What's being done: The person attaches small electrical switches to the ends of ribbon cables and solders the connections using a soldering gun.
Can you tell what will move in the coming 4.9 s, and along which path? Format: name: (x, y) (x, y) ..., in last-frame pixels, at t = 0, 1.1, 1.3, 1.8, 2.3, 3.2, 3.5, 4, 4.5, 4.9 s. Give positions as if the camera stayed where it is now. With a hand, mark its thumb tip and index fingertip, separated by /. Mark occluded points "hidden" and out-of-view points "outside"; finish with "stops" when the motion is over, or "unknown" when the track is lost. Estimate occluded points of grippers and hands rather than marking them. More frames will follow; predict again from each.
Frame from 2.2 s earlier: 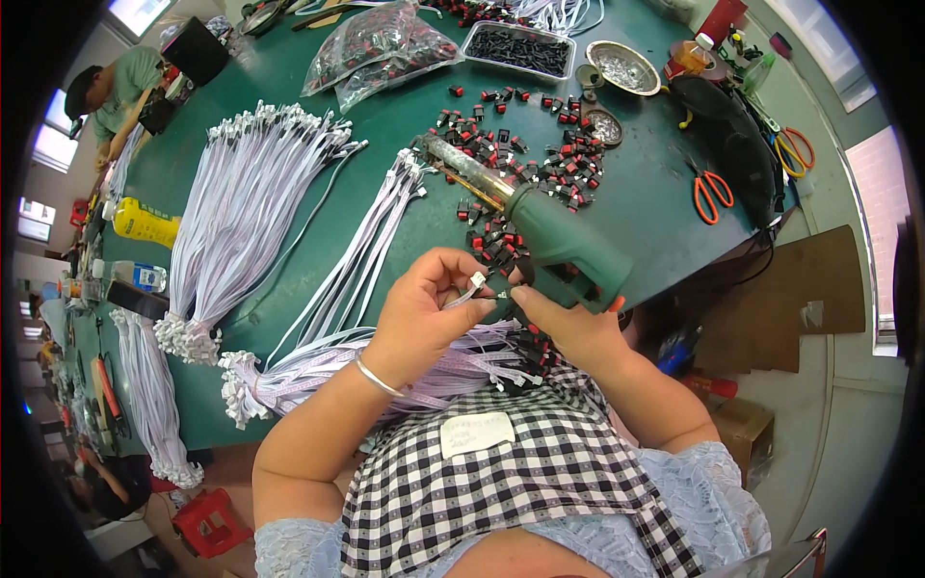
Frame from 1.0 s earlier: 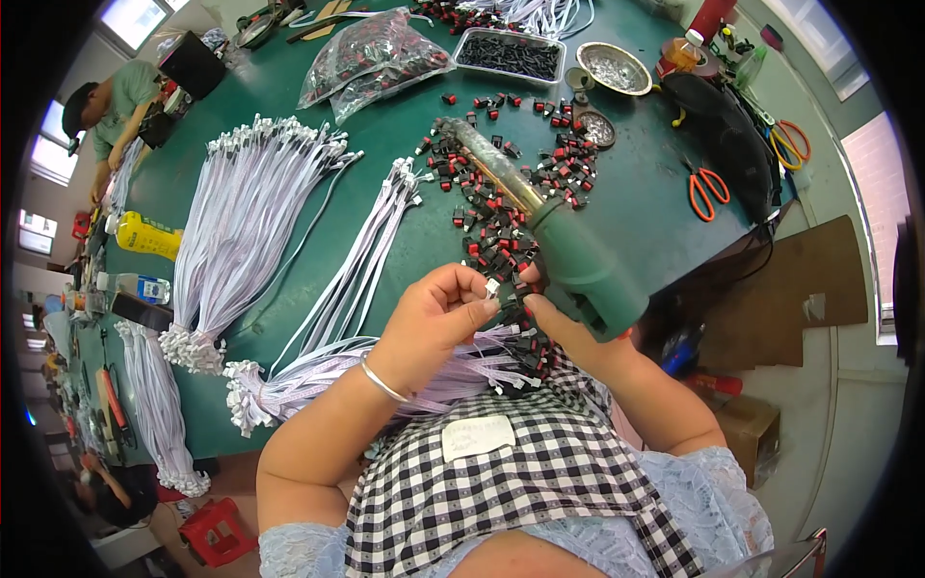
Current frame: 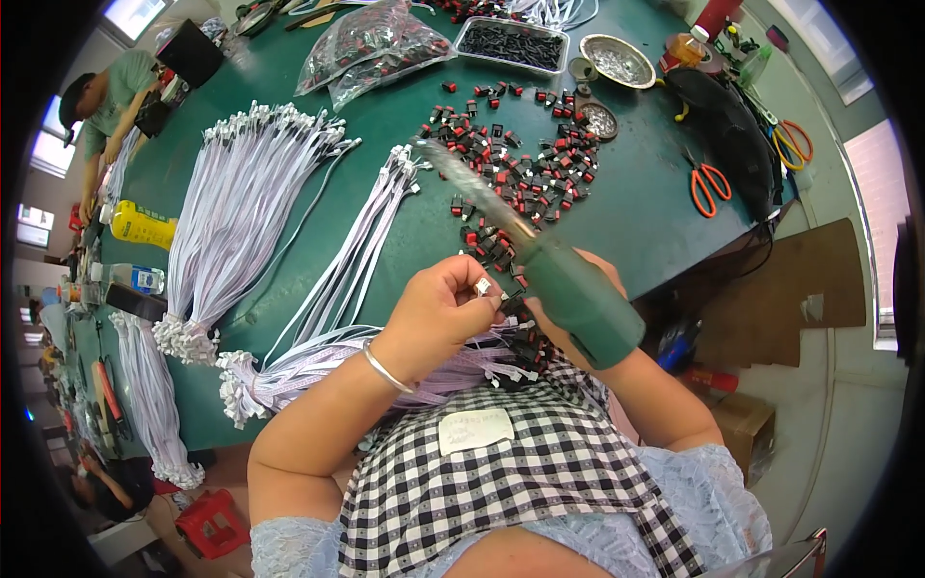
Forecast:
green soldering gun: (546, 263) (599, 372) (599, 373) (551, 242) (561, 247) (591, 212) (522, 259) (645, 199) (611, 228) (591, 236)
white ribbon cable: (478, 290) (466, 275) (466, 279) (484, 305) (482, 298) hidden hidden hidden hidden hidden
white ribbon cable: hidden hidden hidden hidden hidden hidden hidden (391, 192) (474, 291) (474, 303)
small red and black switch: (513, 303) (498, 288) (499, 291) (523, 302) (524, 301) hidden hidden hidden hidden hidden
small red and black switch: hidden hidden hidden hidden hidden hidden hidden hidden (558, 302) (537, 311)
left hand: (499, 298)/(493, 294) (484, 288)/(477, 282) (483, 290)/(477, 283) (501, 319)/(496, 307) (501, 309)/(491, 288) (510, 391)/(520, 366) (416, 345)/(415, 327) (393, 210)/(380, 204) (454, 299)/(474, 272) (466, 315)/(475, 301)
right hand: (538, 300)/(534, 266) (584, 388)/(593, 360) (585, 386)/(594, 361) (531, 306)/(534, 271) (526, 316)/(532, 284) (597, 260)/(610, 227) (565, 273)/(554, 248) (605, 262)/(620, 230) (563, 319)/(583, 246) (542, 334)/(558, 256)

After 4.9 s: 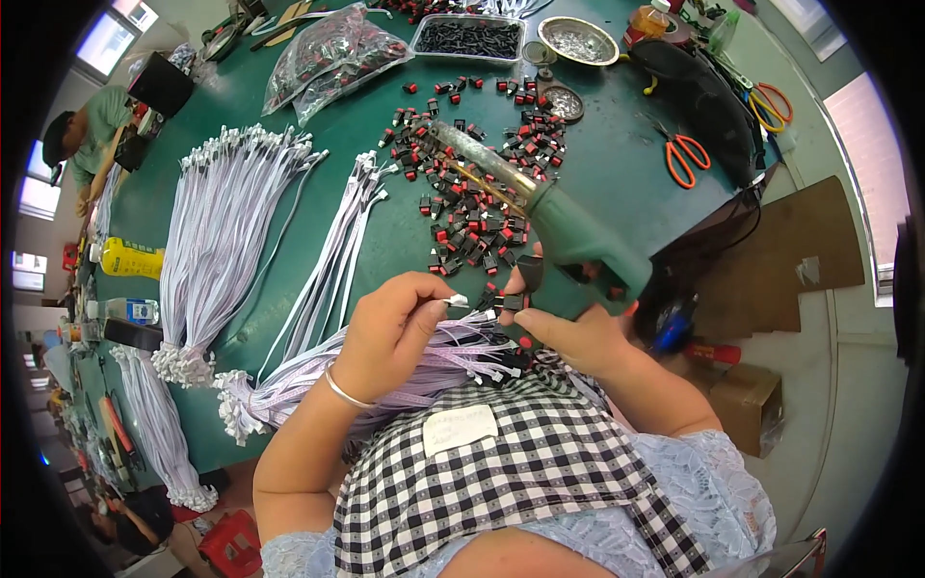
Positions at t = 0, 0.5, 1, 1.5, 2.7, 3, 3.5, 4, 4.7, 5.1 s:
green soldering gun: (559, 220) (531, 210) (512, 216) (503, 222) (600, 361) (600, 361) (539, 228) (502, 230) (494, 229) (516, 250)
small red and black switch: (512, 302) (499, 299) (492, 299) (488, 302) (482, 298) (482, 298) (483, 302) (485, 291) (477, 290) (476, 305)
left hand: (441, 313)/(449, 299) (460, 313)/(472, 305) (461, 318)/(460, 317) (470, 320)/(462, 320) (460, 292)/(452, 300) (459, 293)/(452, 300) (460, 305)/(448, 311) (466, 322)/(458, 296) (452, 313)/(444, 298) (456, 318)/(449, 307)
right hand: (520, 325)/(527, 244) (512, 300)/(505, 271) (498, 301)/(494, 276) (494, 305)/(492, 278) (587, 384)/(586, 352) (580, 380)/(578, 357) (515, 300)/(520, 260) (488, 298)/(492, 252) (484, 305)/(488, 261) (492, 319)/(498, 265)

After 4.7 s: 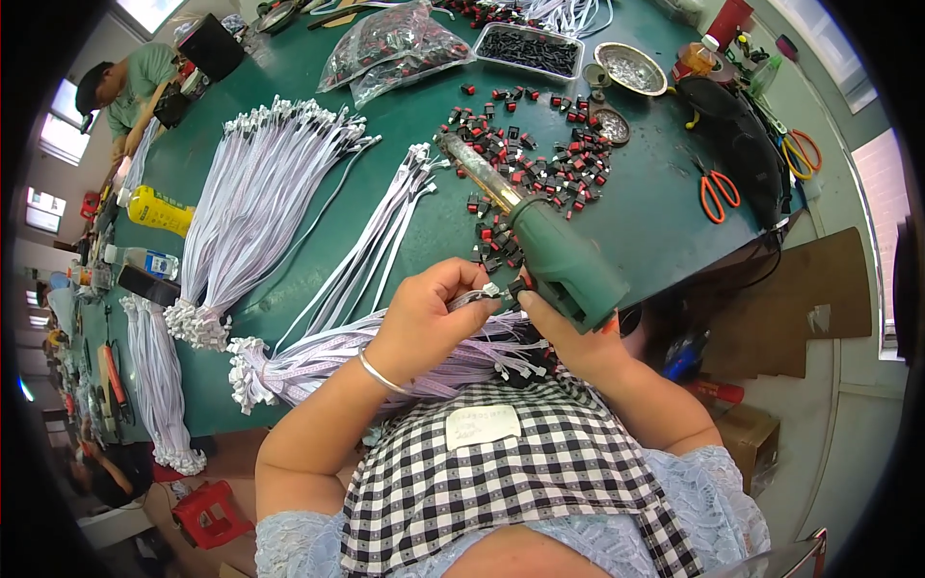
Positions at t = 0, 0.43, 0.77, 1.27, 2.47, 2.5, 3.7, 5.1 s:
green soldering gun: (541, 234) (559, 257) (559, 226) (543, 227) (607, 378) (606, 378) (594, 237) (686, 227)
white ribbon cable: (474, 295) (472, 299) (493, 294) (498, 299) (497, 270) (496, 271) (502, 291) (502, 312)
small red and black switch: (516, 289) (513, 303) (523, 292) (521, 292) (518, 282) (517, 282) (526, 296) (526, 305)
left hand: (489, 308)/(483, 292) (492, 313)/(486, 302) (492, 306)/(493, 297) (506, 306)/(494, 301) (504, 274)/(498, 277) (504, 273)/(498, 276) (507, 294)/(500, 294) (489, 320)/(502, 313)
right hand: (521, 305)/(531, 263) (526, 319)/(540, 268) (529, 298)/(547, 254) (528, 296)/(543, 253) (592, 390)/(594, 378) (590, 389)/(592, 380) (560, 301)/(567, 267) (667, 266)/(639, 247)

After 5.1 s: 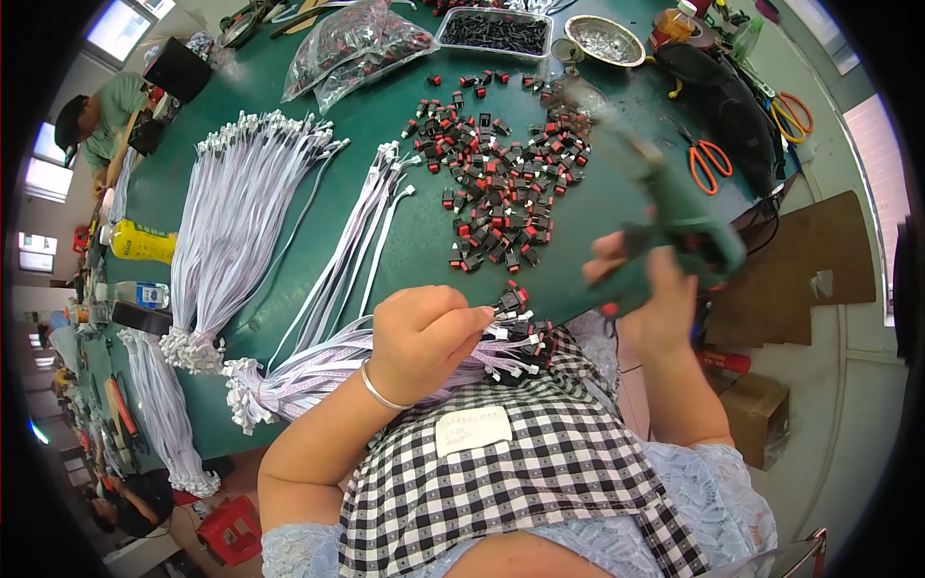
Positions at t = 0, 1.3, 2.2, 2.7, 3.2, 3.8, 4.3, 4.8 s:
green soldering gun: (676, 205) (623, 208) (616, 189) (582, 226) (548, 217) (532, 221) (557, 224) (617, 363)
white ribbon cable: hidden (406, 206) (470, 275) (483, 311) (489, 312) (493, 308) (493, 298) (479, 278)
small red and black switch: hidden (575, 253) (577, 264) (529, 289) (512, 299) (508, 302) (511, 293) (498, 284)
left hand: (474, 320)/(485, 313) (399, 226)/(385, 223) (452, 296)/(473, 271) (477, 316)/(483, 309) (484, 321)/(482, 313) (486, 321)/(482, 317) (484, 306)/(479, 304) (475, 287)/(467, 286)
right hand: (658, 249)/(627, 230) (618, 239)/(625, 218) (585, 264)/(593, 226) (540, 300)/(541, 258) (522, 300)/(521, 269) (516, 298)/(517, 271) (539, 285)/(534, 257) (594, 378)/(598, 351)

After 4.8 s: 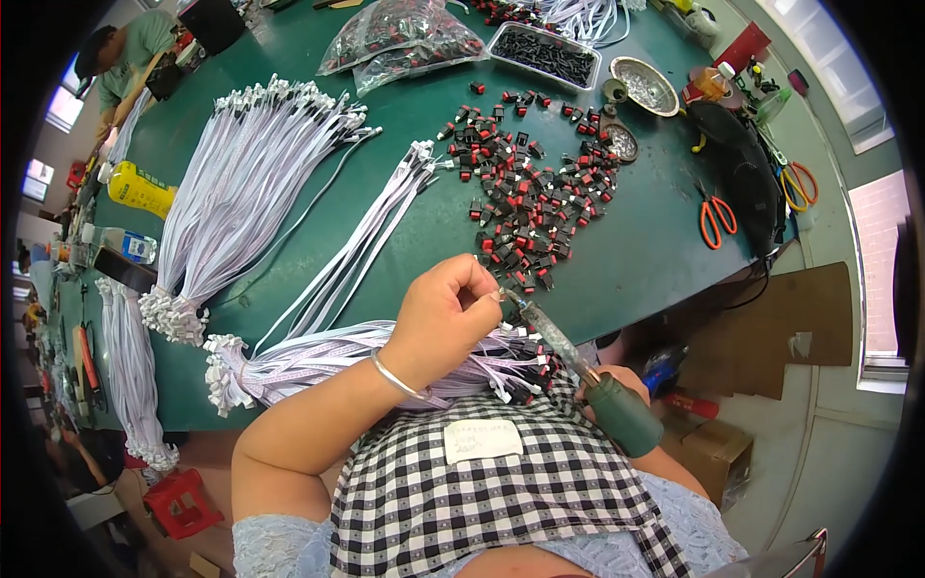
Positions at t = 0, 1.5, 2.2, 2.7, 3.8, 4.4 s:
green soldering gun: (607, 393) (555, 238) (556, 243) (565, 270) (553, 233) (617, 404)
white ribbon cable: (497, 295) (474, 320) (464, 312) (461, 311) (488, 312) (483, 299)
left hand: (491, 303)/(484, 301) (491, 333)/(491, 295) (489, 321)/(486, 307) (491, 324)/(488, 314) (499, 322)/(495, 322) (498, 309)/(489, 307)
right hand: (582, 405)/(591, 380) (525, 313)/(530, 290) (524, 318)/(530, 295) (522, 332)/(525, 297) (532, 303)/(535, 286) (595, 409)/(602, 391)

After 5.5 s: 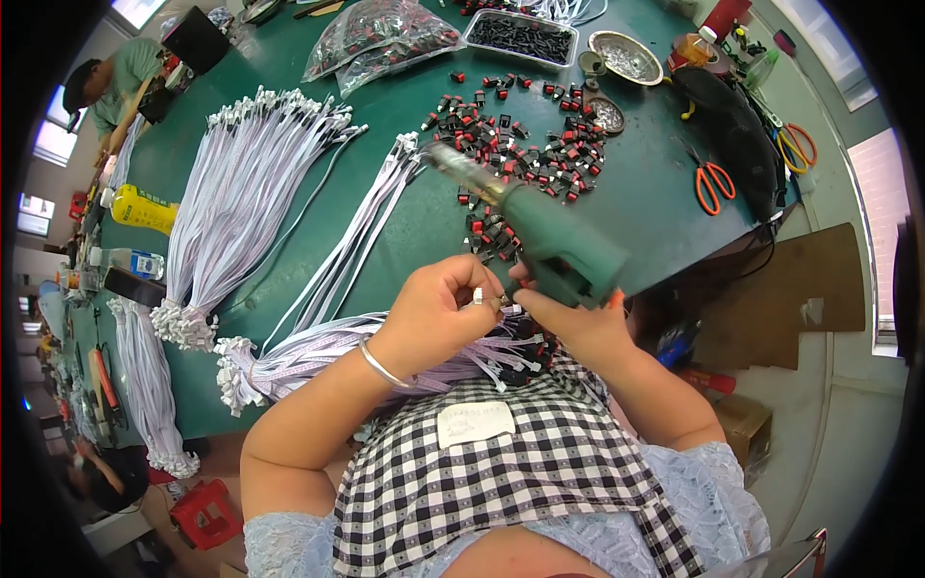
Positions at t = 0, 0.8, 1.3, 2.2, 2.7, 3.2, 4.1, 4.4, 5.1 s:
green soldering gun: (538, 221) (556, 220) (757, 209) (594, 182) (628, 209) (584, 268) (539, 258) (557, 251) (613, 366)
white ribbon cable: (477, 298) (482, 290) (492, 320) hidden hidden hidden hidden hidden hidden
white ribbon cable: hidden hidden hidden (419, 163) (463, 257) (462, 308) (486, 304) (487, 296) (475, 269)
small red and black switch: (512, 293) (513, 295) (520, 314) hidden hidden hidden hidden hidden hidden
small red and black switch: hidden hidden hidden hidden (573, 284) (535, 292) (515, 297) (517, 289) (502, 271)
left hand: (496, 306)/(489, 301) (491, 305)/(487, 296) (489, 326)/(493, 315) (416, 178)/(405, 176) (455, 262)/(461, 248) (475, 313)/(475, 304) (493, 314)/(483, 313) (492, 305)/(482, 307) (481, 271)/(475, 279)
right hand: (528, 291)/(534, 260) (524, 295)/(528, 280) (699, 230)/(690, 179) (616, 207)/(613, 179) (587, 289)/(594, 236) (549, 305)/(541, 265) (523, 326)/(530, 254) (540, 300)/(541, 247) (586, 387)/(598, 346)

